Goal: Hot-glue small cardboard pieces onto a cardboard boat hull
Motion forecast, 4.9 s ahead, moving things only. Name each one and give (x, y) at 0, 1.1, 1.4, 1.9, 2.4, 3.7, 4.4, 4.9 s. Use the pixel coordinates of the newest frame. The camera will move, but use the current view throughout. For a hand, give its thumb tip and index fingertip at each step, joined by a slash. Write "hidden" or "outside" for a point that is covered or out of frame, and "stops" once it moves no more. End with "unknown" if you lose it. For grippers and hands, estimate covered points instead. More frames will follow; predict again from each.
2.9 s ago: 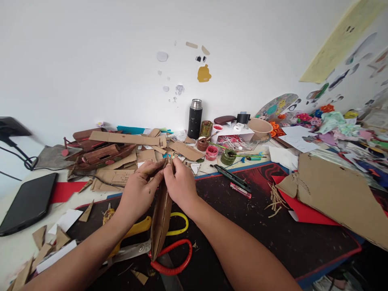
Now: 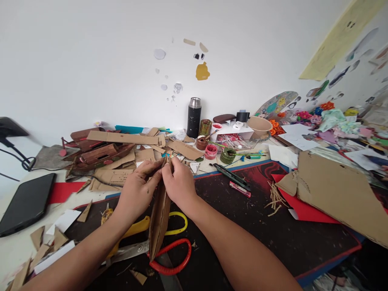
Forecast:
cardboard boat hull: (159, 211) (158, 211) (159, 211) (159, 212) (158, 212) (159, 212) (158, 211) (151, 209)
right hand: (167, 164)/(166, 171) (167, 165)/(166, 170) (167, 165)/(166, 170) (167, 165)/(165, 170) (166, 165)/(165, 170) (168, 165)/(165, 170) (166, 163)/(167, 172) (160, 158)/(164, 171)

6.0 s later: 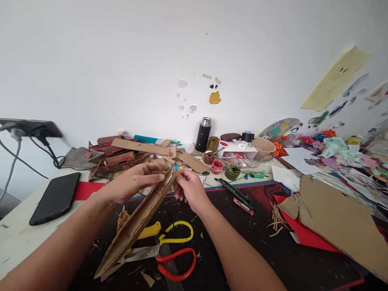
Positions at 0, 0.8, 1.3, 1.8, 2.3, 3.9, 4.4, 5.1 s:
cardboard boat hull: (138, 219) (112, 224) (110, 224) (107, 222) (114, 222) hidden (115, 227) (121, 225)
left hand: (168, 177)/(173, 174) (155, 191)/(161, 189) (155, 194)/(157, 193) (150, 190)/(154, 185) (155, 190)/(158, 188) unknown
right hand: (172, 170)/(173, 178) (160, 183)/(166, 186) (161, 187)/(164, 187) (161, 184)/(165, 187) (162, 184)/(165, 183) (165, 180)/(171, 185) (163, 187)/(165, 189) (171, 176)/(178, 184)

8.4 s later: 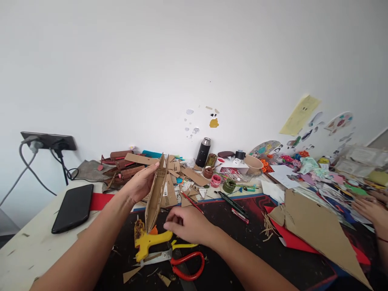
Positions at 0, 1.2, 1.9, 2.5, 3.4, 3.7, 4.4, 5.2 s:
cardboard boat hull: (156, 194) (140, 186) (145, 189) (154, 198) (165, 203) stops
yellow hot glue gun: (148, 241) (155, 225) (189, 198) (191, 182) (193, 182) stops
left hand: (163, 163)/(166, 166) (148, 154)/(156, 163) (156, 160)/(156, 164) (172, 171)/(168, 172) (185, 175)/(177, 175) stops
right hand: (163, 226)/(167, 226) (156, 234)/(158, 226) (187, 184)/(184, 198) (187, 182)/(185, 196) (188, 182)/(188, 200) stops

